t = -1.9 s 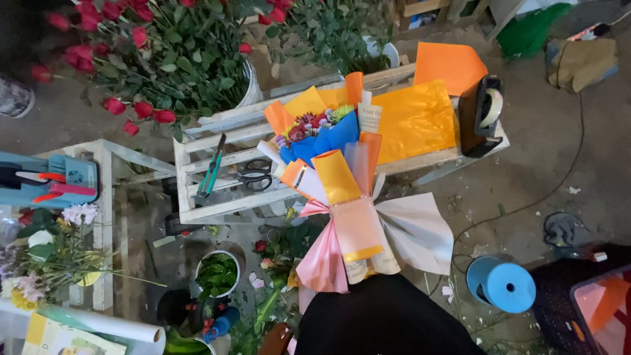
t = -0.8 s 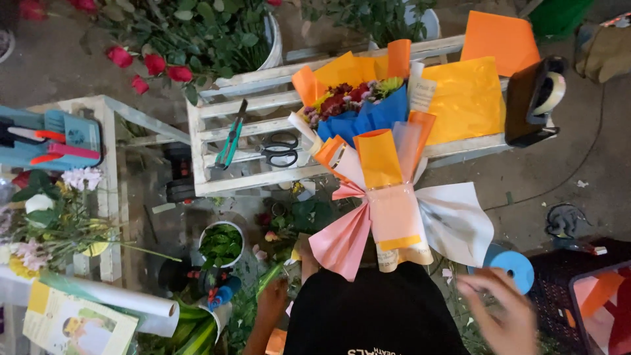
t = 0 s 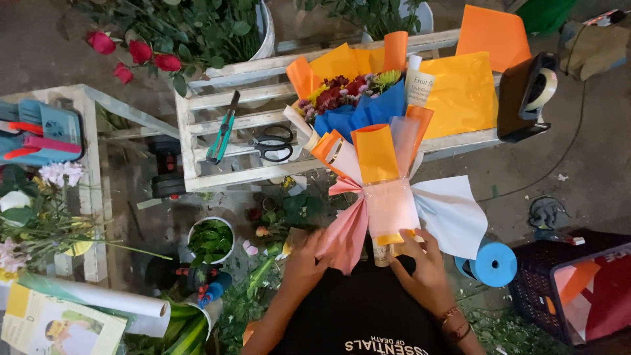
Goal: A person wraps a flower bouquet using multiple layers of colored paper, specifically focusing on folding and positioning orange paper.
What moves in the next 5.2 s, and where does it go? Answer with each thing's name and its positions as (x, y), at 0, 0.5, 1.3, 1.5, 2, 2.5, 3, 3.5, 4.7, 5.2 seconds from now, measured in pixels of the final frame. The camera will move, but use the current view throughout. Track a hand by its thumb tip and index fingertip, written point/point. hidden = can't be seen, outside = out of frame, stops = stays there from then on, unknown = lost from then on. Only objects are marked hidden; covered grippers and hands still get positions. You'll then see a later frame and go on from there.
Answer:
flower bouquet wrapped in colored paper: (375, 154) (379, 150) (371, 151) (371, 151) (368, 153) (359, 149) (356, 151) (356, 149) (332, 145) (338, 142)
left hand: (330, 252)/(326, 232) (332, 261)/(320, 243) (315, 277)/(314, 271) (333, 282)/(336, 280) (343, 225)/(348, 218) (363, 186)/(338, 177) (404, 193)/(371, 199) (421, 206)/(366, 195) (357, 216)/(324, 178) (361, 217)/(326, 176)
right hand: (393, 260)/(404, 230) (396, 243)/(396, 242) (419, 256)/(429, 252) (417, 258)/(421, 263) (439, 256)/(439, 257) (407, 177)/(399, 174) (411, 188)/(398, 182) (410, 190)/(392, 187) (387, 177)/(383, 170) (380, 165)/(380, 164)

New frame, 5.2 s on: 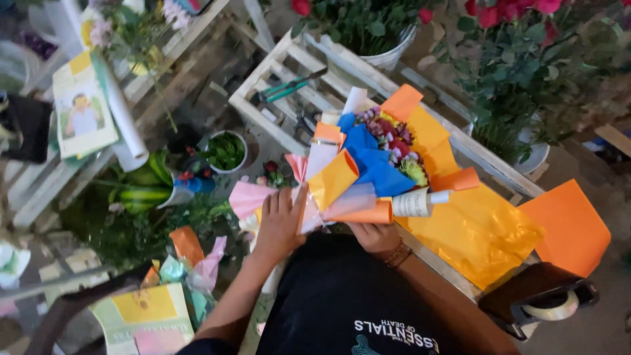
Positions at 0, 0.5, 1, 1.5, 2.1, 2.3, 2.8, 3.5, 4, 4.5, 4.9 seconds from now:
flower bouquet wrapped in colored paper: (347, 173) (353, 173) (353, 170) (357, 168) (359, 169) (355, 171) (358, 166) (353, 171) (359, 174) stops
left hand: (303, 237)/(306, 183) (314, 231)/(302, 181) (322, 227)/(302, 182) (321, 228)/(296, 183) (321, 223)/(294, 184) (320, 226)/(296, 184) (320, 227)/(293, 190) (313, 231)/(287, 193) stops
right hand: (344, 215)/(345, 215) (378, 224)/(396, 219) (381, 222)/(381, 221) (415, 213)/(424, 209) (416, 233)/(418, 225) (428, 229)/(432, 216) (450, 213)/(455, 198) (426, 250)/(431, 247) (431, 250)/(433, 256) (431, 252)/(435, 262) (448, 246)/(452, 241)

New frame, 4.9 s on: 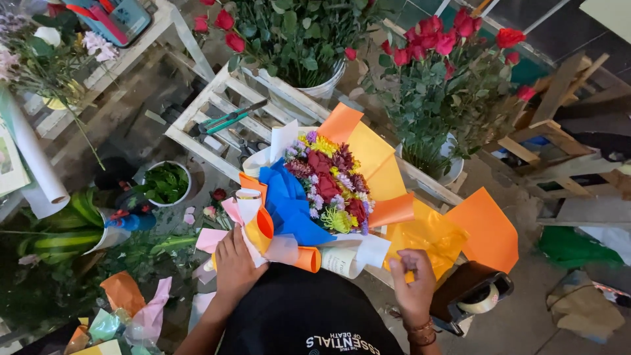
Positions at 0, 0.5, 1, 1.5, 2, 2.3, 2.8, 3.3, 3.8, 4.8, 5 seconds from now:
flower bouquet wrapped in colored paper: (308, 200) (304, 196) (309, 200) (308, 201) (309, 203) (307, 204) (309, 203) (308, 205) (308, 218) (309, 205) (308, 205)
right hand: (389, 260)/(393, 256) (358, 295)/(359, 295) (356, 282)/(361, 285) (390, 266)/(383, 270) (367, 257)/(366, 273) (381, 266)/(391, 254) (381, 267)/(383, 271) (334, 220)/(330, 210) (242, 149)/(242, 155) (290, 132)/(291, 124) (278, 126)/(278, 121)

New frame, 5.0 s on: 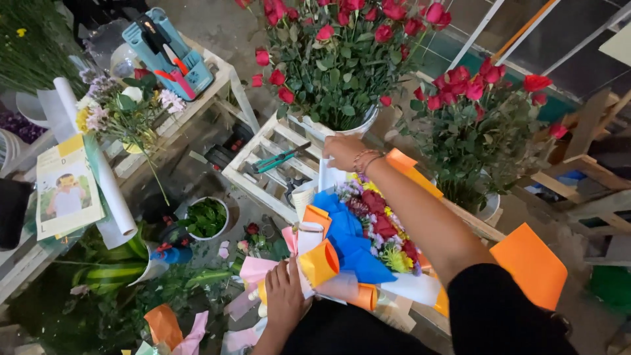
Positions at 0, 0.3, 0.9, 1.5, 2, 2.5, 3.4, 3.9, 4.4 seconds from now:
right hand: (328, 166)/(327, 161) (330, 163)/(334, 160) (302, 195)/(305, 191) (359, 170)/(352, 163) (513, 284)/(511, 282) (459, 272)/(462, 276) (484, 212)/(477, 211) (383, 142)/(396, 150) (425, 146)/(422, 145)

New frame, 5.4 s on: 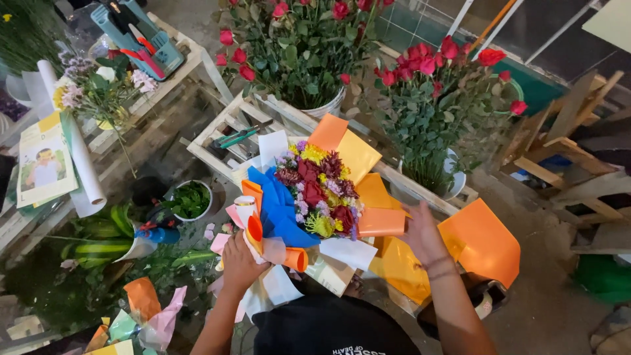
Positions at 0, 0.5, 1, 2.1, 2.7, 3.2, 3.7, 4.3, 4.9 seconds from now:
flower bouquet wrapped in colored paper: (304, 212) (300, 213) (292, 208) (228, 164) (271, 159) (325, 195) (312, 191) (262, 193) (222, 183)
left hand: (273, 259)/(242, 230) (272, 262)/(243, 232) (266, 259)/(245, 234) (248, 255)/(235, 229) (258, 268)/(194, 246) (273, 311)/(206, 283) (252, 311)/(240, 286) (228, 324)/(224, 283) (212, 286)/(213, 257)
right hand: (424, 200)/(398, 203) (443, 190)/(418, 188) (443, 315)/(422, 302) (283, 327)/(292, 293) outside/(280, 313) (277, 305)/(287, 289) (305, 296)/(317, 301) (275, 289)/(277, 282) (256, 309)/(263, 271)

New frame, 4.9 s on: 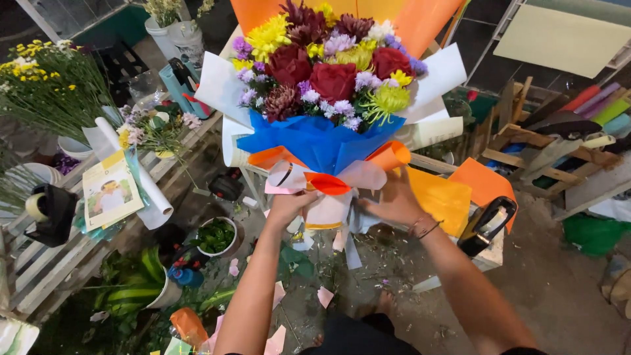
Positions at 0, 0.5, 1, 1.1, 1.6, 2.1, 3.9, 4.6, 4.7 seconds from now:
flower bouquet wrapped in colored paper: (325, 118) (313, 131) (317, 151) (320, 154) (341, 173) (343, 167) (317, 182) (328, 175) (328, 175)
left hand: (322, 198)/(314, 185) (322, 201)/(314, 188) (327, 214)/(321, 204) (329, 218)/(322, 208) (349, 238)/(342, 231) (354, 237)/(342, 240) (312, 196)/(299, 194) (357, 280)/(361, 270) (379, 255)/(381, 248)
right hand: (360, 202)/(361, 172) (445, 220)/(448, 223) unknown

